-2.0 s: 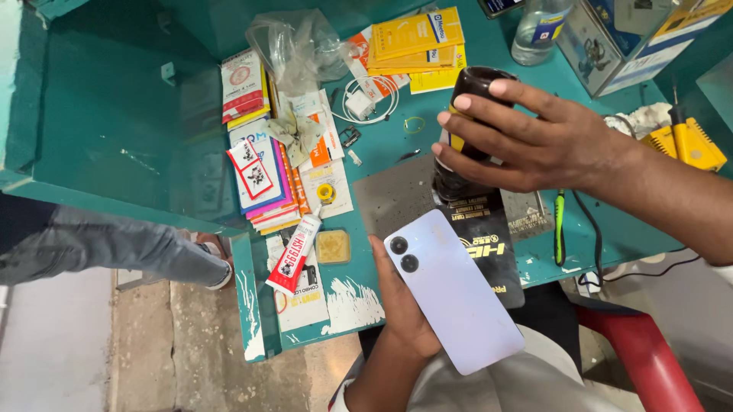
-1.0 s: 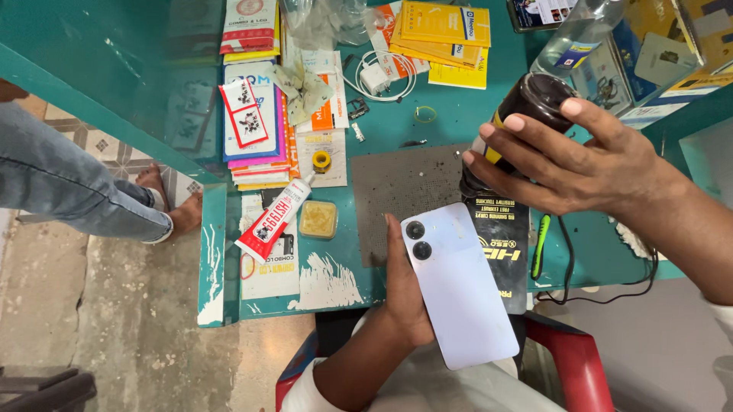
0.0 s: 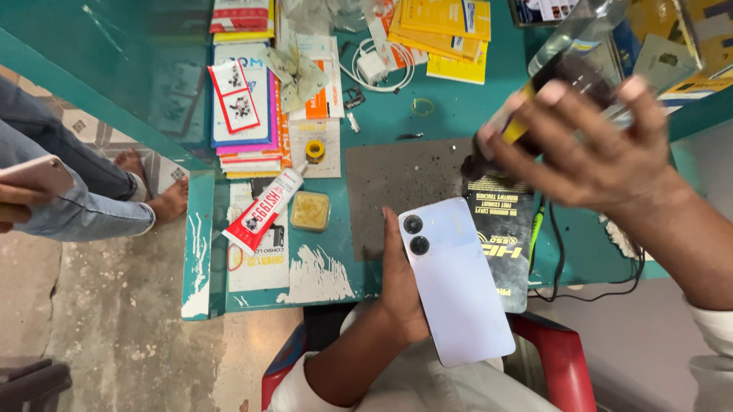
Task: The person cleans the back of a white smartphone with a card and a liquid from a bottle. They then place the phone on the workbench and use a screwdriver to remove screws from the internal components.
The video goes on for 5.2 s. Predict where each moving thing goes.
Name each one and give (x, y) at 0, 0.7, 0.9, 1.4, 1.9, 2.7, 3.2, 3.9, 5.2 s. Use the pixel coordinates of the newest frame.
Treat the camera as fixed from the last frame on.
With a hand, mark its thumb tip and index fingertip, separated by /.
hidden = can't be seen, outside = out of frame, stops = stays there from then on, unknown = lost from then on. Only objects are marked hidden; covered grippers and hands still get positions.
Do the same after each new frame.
white smartphone: (456, 280) (517, 311) (514, 323) (517, 279) (529, 256) (548, 256) (551, 243) (557, 253) (570, 263)
dark brown bottle: (541, 112) (568, 176) (568, 187) (616, 147) stops
black card with gold print: (497, 235) (566, 272) (562, 287) (565, 239) (571, 215) (601, 213) (603, 202) (603, 205) (618, 216)
left hand: (382, 210)/(467, 214) (444, 246)/(524, 251) (444, 257)/(523, 264) (453, 222)/(528, 226) (462, 204)/(534, 211) (486, 207)/(556, 209) (488, 197)/(559, 200) (495, 202)/(567, 210) (518, 207)/(588, 220)
right hand: (503, 141)/(483, 128) (549, 185)/(569, 166) (553, 209)/(589, 179) (558, 216)/(552, 203) (557, 194)/(550, 193) (567, 195)/(562, 191) (567, 182)/(563, 184) (563, 187)/(562, 186) (581, 195)/(573, 192)

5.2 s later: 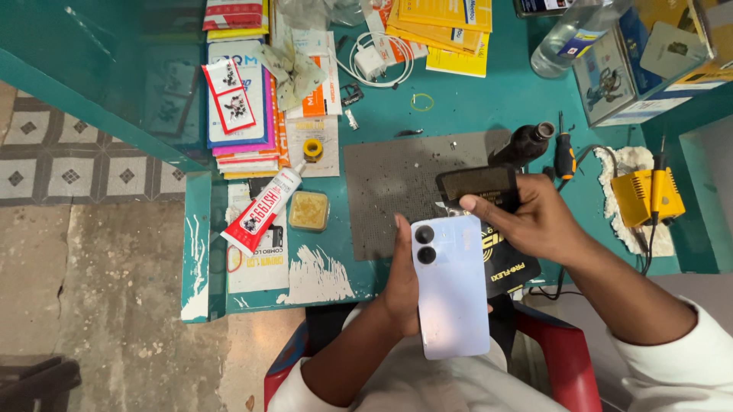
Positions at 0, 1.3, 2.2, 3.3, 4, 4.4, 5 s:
white smartphone: (450, 286) (419, 308) (427, 315) (402, 290) (398, 291) (394, 306) (392, 323)
dark brown bottle: (522, 145) (522, 145) (529, 160) (452, 163) (448, 167) (443, 184) (436, 204)
black card with gold print: (490, 231) (434, 231) stops
left hand: (392, 217)/(479, 233) (352, 244)/(438, 257) (355, 245)/(443, 252) (336, 224)/(422, 239) (332, 226)/(421, 238) (327, 238)/(416, 253) (327, 251)/(416, 264)
right hand: (468, 203)/(463, 199) (575, 161)/(565, 151) (532, 173)/(517, 158) (433, 197)/(409, 186) (431, 204)/(406, 189) (424, 220)/(398, 205) (417, 242)/(392, 224)

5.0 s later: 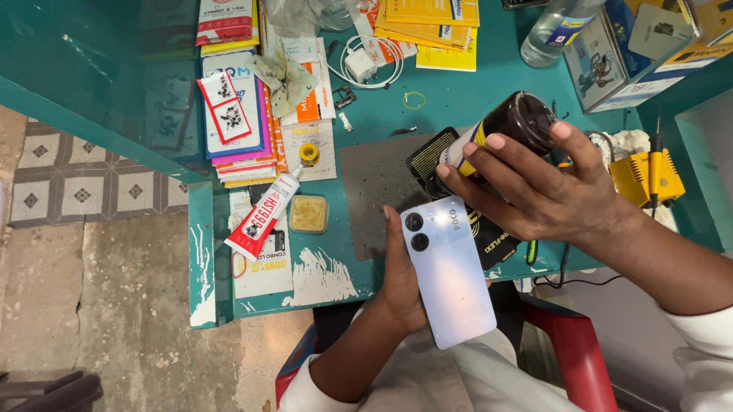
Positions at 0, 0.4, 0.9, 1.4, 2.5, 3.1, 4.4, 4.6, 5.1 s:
white smartphone: (448, 271) (448, 271) (454, 267) (414, 253) (406, 258) (451, 260) (471, 259) (477, 261) (480, 261)
dark brown bottle: (493, 143) (488, 141) (494, 137) (523, 101) (500, 118) (550, 97) stops
black card with gold print: (464, 200) (464, 200) (464, 200) (464, 200) (464, 200) (482, 203) (481, 179) (482, 176) (486, 169)
left hand: (379, 210)/(465, 215) (378, 209)/(465, 212) (387, 204)/(474, 205) (345, 195)/(426, 200) (340, 201)/(417, 207) (398, 195)/(471, 215) (405, 207)/(499, 228) (409, 208)/(506, 232) (414, 206)/(511, 231)
right hand: (470, 187)/(448, 170) (460, 191)/(435, 166) (466, 188)/(443, 163) (499, 117)/(535, 95) (474, 126)/(511, 110) (482, 199)/(476, 188) (479, 183)/(469, 176) (480, 177)/(472, 175) (478, 183)/(473, 174)

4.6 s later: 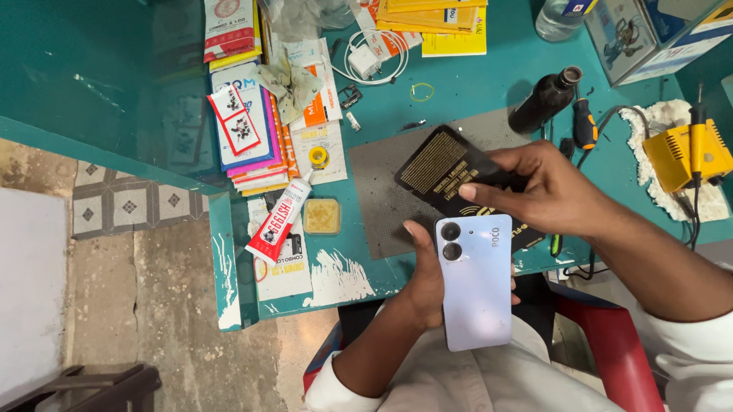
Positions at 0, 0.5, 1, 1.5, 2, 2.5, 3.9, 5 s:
white smartphone: (474, 282) (478, 282) (464, 259) (427, 222) (424, 203) (425, 198) (437, 205) (451, 214)
black card with gold print: (473, 192) (478, 184) (493, 161) (500, 232) (484, 237) (476, 241) (472, 242) (473, 258)
left hand: (400, 228)/(507, 248) (403, 226)/(513, 247) (386, 221)/(486, 211) (328, 207)/(392, 167) (325, 222)/(391, 155) (326, 239)/(386, 157) (339, 234)/(391, 161) (354, 239)/(410, 172)
right hand: (467, 196)/(461, 193) (466, 203)/(463, 191) (489, 182)/(482, 175) (497, 231)/(479, 226) (492, 267)/(478, 203) (476, 271)/(473, 203) (469, 269)/(505, 199) (478, 297)/(467, 284)

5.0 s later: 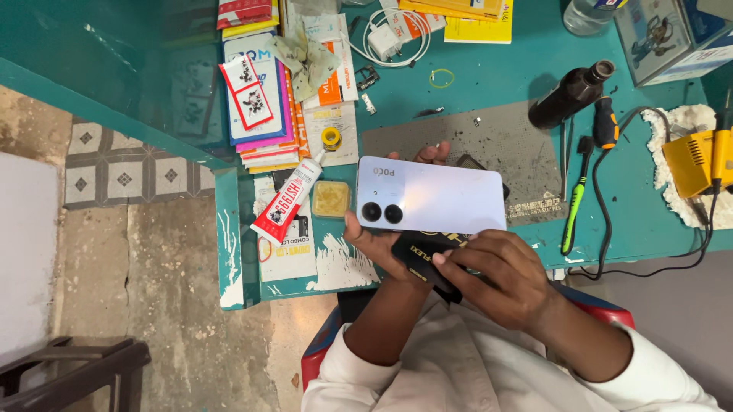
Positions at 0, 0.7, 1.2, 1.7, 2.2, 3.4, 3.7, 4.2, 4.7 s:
white smartphone: (431, 196) (434, 194) (436, 192) (444, 198) (439, 202) (445, 210) (452, 211) (427, 208) (429, 208)
black card with gold print: (447, 235) (445, 241) (447, 239) (443, 247) (435, 255) (435, 263) (431, 262) (415, 256) (416, 256)
left hand: (342, 213)/(397, 155) (352, 214)/(402, 153) (356, 217)/(404, 152) (361, 207)/(412, 158) (356, 217)/(399, 157) (366, 220)/(408, 167) (372, 222)/(413, 167) (355, 215)/(395, 165) (354, 222)/(393, 173)
right hand: (450, 272)/(439, 258) (424, 273)/(415, 257) (426, 273)/(418, 260) (422, 276)/(418, 266) (431, 285)/(419, 265) (422, 286)/(415, 275) (417, 282)/(414, 274) (409, 282)/(398, 268) (410, 276)/(400, 265)

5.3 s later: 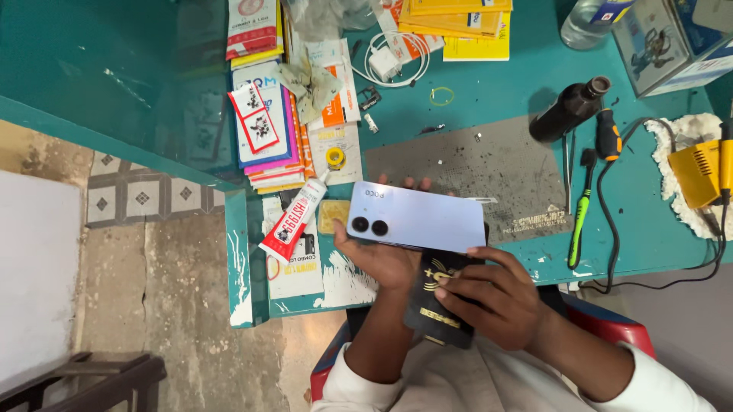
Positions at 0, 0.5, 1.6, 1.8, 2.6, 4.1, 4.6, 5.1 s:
white smartphone: (416, 217) (419, 219) (421, 207) (406, 209) (458, 246) (496, 276) (505, 274) (491, 242)
black card with gold print: (451, 272) (473, 264) (487, 246) (487, 236) (509, 202) (518, 191) (513, 183) (553, 149)
left hand: (334, 221)/(385, 178) (321, 225)/(384, 183) (349, 184)/(404, 163) (327, 191)/(386, 152) (379, 211)/(459, 195) (436, 215)/(528, 243) (450, 216)/(538, 241) (398, 191)/(509, 207)
right hand: (453, 304)/(440, 291) (472, 291)/(468, 283) (488, 279)/(479, 252) (496, 304)/(487, 239) (511, 220)/(546, 170) (517, 199)/(507, 192) (512, 191)/(507, 195) (529, 176)/(520, 161)

